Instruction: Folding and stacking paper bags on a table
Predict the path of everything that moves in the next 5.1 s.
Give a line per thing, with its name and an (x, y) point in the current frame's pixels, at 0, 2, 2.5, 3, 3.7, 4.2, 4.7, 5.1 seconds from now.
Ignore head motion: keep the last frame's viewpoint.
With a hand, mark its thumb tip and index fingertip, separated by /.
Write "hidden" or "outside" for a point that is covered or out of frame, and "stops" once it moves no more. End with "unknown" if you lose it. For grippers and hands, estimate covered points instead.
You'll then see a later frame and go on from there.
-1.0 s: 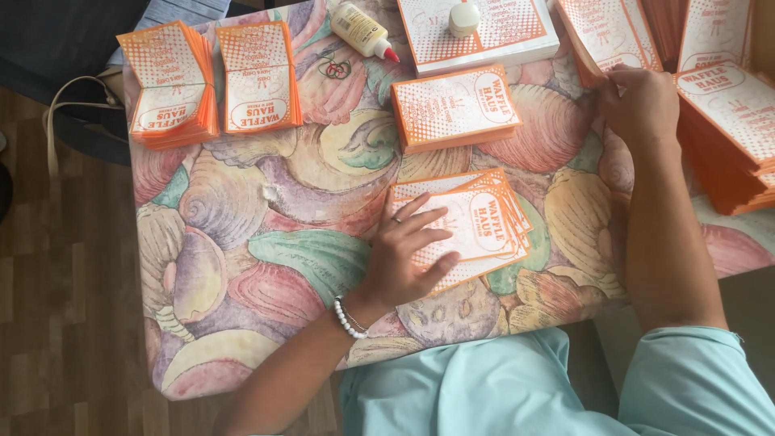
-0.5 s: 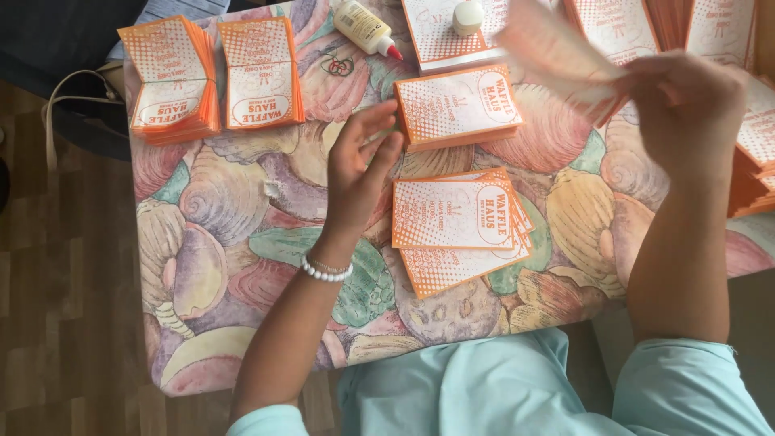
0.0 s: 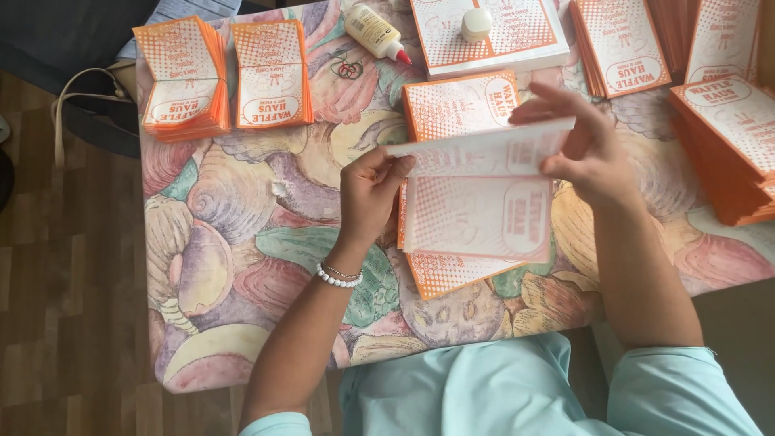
orange and white paper bag: (478, 194) (501, 186) (415, 219) (416, 248) stops
orange and white paper bag: hidden hidden (622, 43) (610, 53) (466, 196) (476, 185) (574, 128) (446, 214)
orange and white paper bag: hidden hidden hidden (610, 53) (464, 196) (471, 185) (402, 146) (368, 102)
orange and white paper bag: hidden hidden hidden (610, 53) (463, 197) (470, 186) (399, 147) (365, 103)
left hand: (412, 160)/(415, 156) (381, 188)/(403, 197) (465, 239)/(479, 201) (448, 193)/(453, 182) (413, 164)/(414, 164) (406, 166)/(409, 164) (340, 137)/(342, 138) (311, 123)/(314, 125)
right hand: (545, 163)/(534, 87) (554, 184)/(541, 184) (585, 100)/(631, 70) (640, 76)/(633, 104) (514, 186)/(512, 134) (517, 163)/(514, 151) (610, 116)/(613, 105) (529, 213)/(493, 175)

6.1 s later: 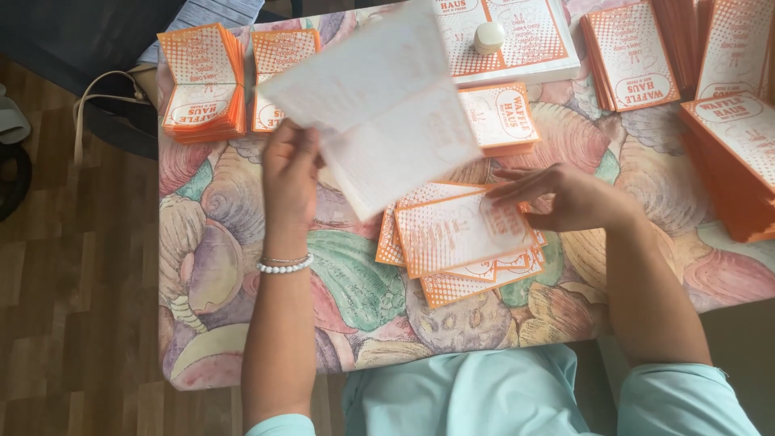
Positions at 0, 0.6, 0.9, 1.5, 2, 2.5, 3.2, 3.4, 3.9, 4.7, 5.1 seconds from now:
orange and white paper bag: (381, 109) (463, 260) (463, 260) (463, 260) (463, 260) (463, 260) (463, 260) (463, 260) hidden hidden hidden
orange and white paper bag: (633, 57) (630, 57) (606, 72) (470, 191) (466, 186) (492, 178) hidden hidden hidden hidden hidden
orange and white paper bag: hidden hidden (604, 71) (474, 186) (468, 184) (395, 162) (467, 177) (478, 176) (471, 225) hidden hidden
orange and white paper bag: hidden hidden (605, 71) (473, 187) (468, 184) (393, 163) (464, 177) (470, 179) (382, 113) (482, 236) (482, 236)
orange and white paper bag: hidden hidden hidden (612, 79) (612, 79) (612, 79) (612, 79) (612, 79) (612, 79) (615, 77) (479, 197)
orange and white paper bag: hidden hidden hidden hidden hidden hidden hidden hidden hidden (614, 77) (478, 197)
orange and white paper bag: hidden hidden hidden hidden hidden hidden hidden hidden hidden (615, 77) (480, 197)
left hand: (317, 131)/(319, 122) (407, 205)/(436, 210) (419, 187)/(437, 184) (431, 187)/(417, 153) (416, 168)/(413, 165) (361, 144)/(358, 145) (401, 160)/(403, 154) (407, 163)/(409, 164) (319, 138)/(321, 132) (424, 182)/(440, 180) (436, 194)/(432, 153)
right hand: (522, 204)/(495, 195) (624, 113)/(634, 131) (632, 96)/(633, 101) (531, 188)/(549, 183) (500, 174)/(512, 154) (538, 166)/(539, 162) (523, 163)/(547, 114) (531, 154)/(552, 129) (525, 195)/(504, 194) (621, 105)/(616, 106) (532, 181)/(541, 171)

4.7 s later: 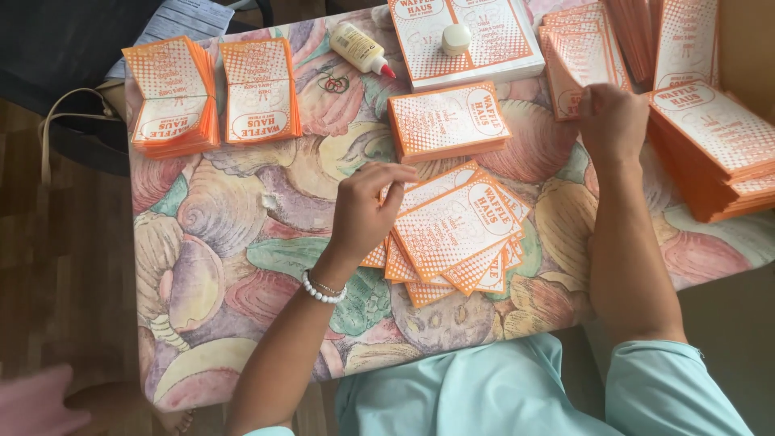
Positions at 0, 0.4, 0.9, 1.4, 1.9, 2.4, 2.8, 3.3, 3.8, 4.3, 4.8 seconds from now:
orange and white paper bag: (579, 70) (454, 192) (444, 189) (457, 185) (447, 213) hidden hidden hidden hidden hidden hidden
orange and white paper bag: (579, 70) (454, 192) (444, 190) (434, 193) (354, 124) (442, 182) (448, 215) hidden hidden hidden hidden
orange and white paper bag: (579, 70) (454, 191) (442, 189) (432, 193) (348, 124) (435, 182) (304, 141) (453, 234) (448, 240) stops
orange and white paper bag: hidden (573, 69) (573, 69) (573, 69) (573, 69) (573, 69) (573, 69) (573, 69) (570, 67) (449, 217) (447, 189)
orange and white paper bag: hidden hidden hidden hidden hidden hidden hidden hidden (570, 67) (450, 217) (457, 186)
orange and white paper bag: hidden hidden hidden hidden hidden hidden hidden hidden (573, 66) (451, 218) (458, 186)
left hand: (400, 181)/(416, 178) (413, 192)/(407, 152) (394, 177)/(390, 173) (368, 174)/(365, 177) (298, 147)/(299, 143) (385, 175)/(383, 172) (259, 144)/(254, 160) (396, 212)/(416, 222) (393, 200)/(415, 202) (404, 197)/(409, 193) (391, 180)/(392, 179)
right hand: (587, 96)/(582, 98) (506, 174)/(513, 163) (474, 178)/(480, 151) (503, 166)/(498, 153) (525, 194)/(486, 141) (483, 160)/(490, 138) (496, 175)/(484, 169) (547, 120)/(576, 96) (595, 86)/(602, 86) (499, 209)/(493, 173) (496, 163)/(501, 140)

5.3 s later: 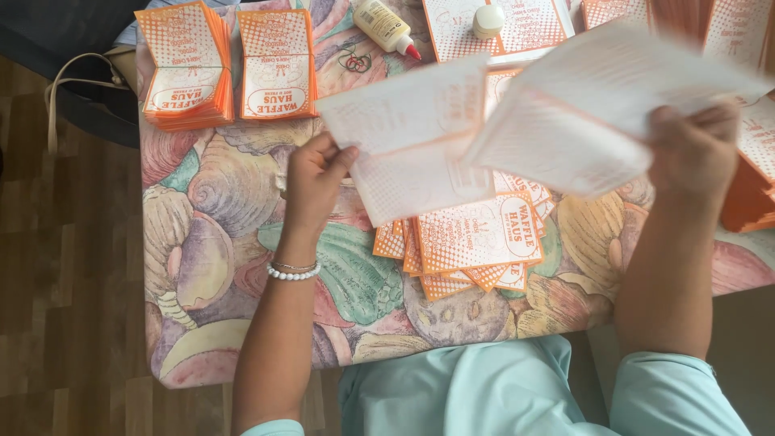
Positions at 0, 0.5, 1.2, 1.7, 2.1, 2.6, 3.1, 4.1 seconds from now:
orange and white paper bag: (414, 143) (457, 241) hidden hidden hidden hidden hidden hidden
orange and white paper bag: (599, 107) (537, 169) (486, 221) (479, 261) (479, 261) hidden hidden hidden
orange and white paper bag: (599, 107) (531, 168) (368, 115) (473, 180) (496, 215) (479, 247) (482, 249) hidden
orange and white paper bag: (619, 51) (619, 51) (619, 51) (619, 51) (619, 51) (619, 51) (609, 60) (475, 184)
orange and white paper bag: hidden hidden hidden hidden hidden hidden (608, 59) (472, 182)
left hand: (358, 151)/(359, 140) (413, 177)/(419, 149) (306, 125)/(310, 131) (413, 178)/(410, 171) (414, 210)/(419, 203) (473, 258)/(490, 221) (455, 244)/(471, 219) (419, 163)/(419, 155)
right hand: (652, 114)/(662, 93) (578, 150)/(574, 139) (537, 182)/(507, 188) (526, 176)/(541, 102) (558, 206)/(527, 182) (577, 127)/(614, 60) (645, 69)/(656, 100) (526, 145)/(530, 117)

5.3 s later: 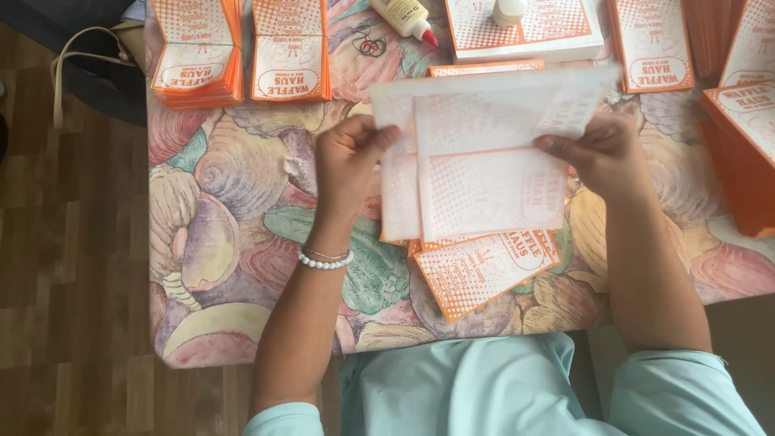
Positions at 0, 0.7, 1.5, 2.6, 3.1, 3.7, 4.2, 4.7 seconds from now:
orange and white paper bag: (436, 157) (502, 208) (497, 223) (497, 223) hidden hidden hidden hidden
orange and white paper bag: (653, 42) (653, 42) (553, 146) (442, 131) (461, 219) (461, 219) hidden hidden
orange and white paper bag: hidden hidden (553, 146) (637, 99) (581, 123) (517, 193) hidden hidden
orange and white paper bag: hidden hidden (553, 146) (637, 99) (576, 122) (394, 72) (482, 214) (475, 231)
orange and white paper bag: hidden hidden (651, 41) (651, 41) (651, 41) (651, 41) (651, 41) (634, 40)
left hand: (394, 129)/(389, 128) (434, 195)/(432, 208) (444, 171)/(433, 111) (378, 129)/(377, 127) (433, 157)/(436, 121) (341, 100)/(338, 109) (418, 187)/(436, 198) (422, 169)/(446, 175)
right hand: (543, 144)/(546, 137) (613, 91)/(656, 65) (600, 137)/(647, 116) (726, 106)/(722, 92) (625, 112)/(634, 94) (574, 166)/(544, 157) (616, 91)/(657, 62) (667, 75)/(667, 73)

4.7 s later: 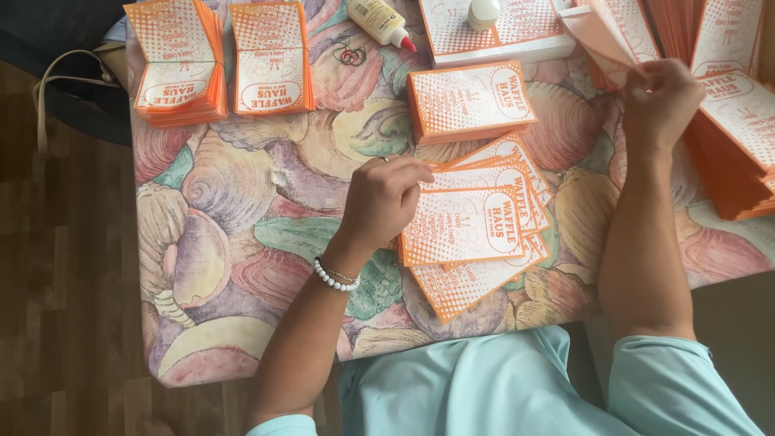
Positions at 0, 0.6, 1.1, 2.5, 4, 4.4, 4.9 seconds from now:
orange and white paper bag: (602, 42) (448, 192) (480, 159) (515, 146) hidden hidden hidden
orange and white paper bag: (602, 42) (461, 191) (464, 168) (381, 124) hidden hidden hidden
loose pile of orange and white paper bags: (475, 228) (475, 228) (475, 228) (475, 228) (481, 247) (469, 222) (467, 225)
left hand: (407, 176)/(431, 181) (422, 168)/(418, 171) (402, 155)/(404, 144) (330, 121)/(323, 120) (451, 287)/(404, 213) (440, 280)/(379, 225) (441, 277)/(376, 228)
right hand: (639, 73)/(639, 71) (528, 184)/(529, 126) (528, 142)/(532, 125) (557, 144)/(560, 130) (472, 284)/(444, 216) (462, 235)/(456, 204) (464, 219)/(440, 176)

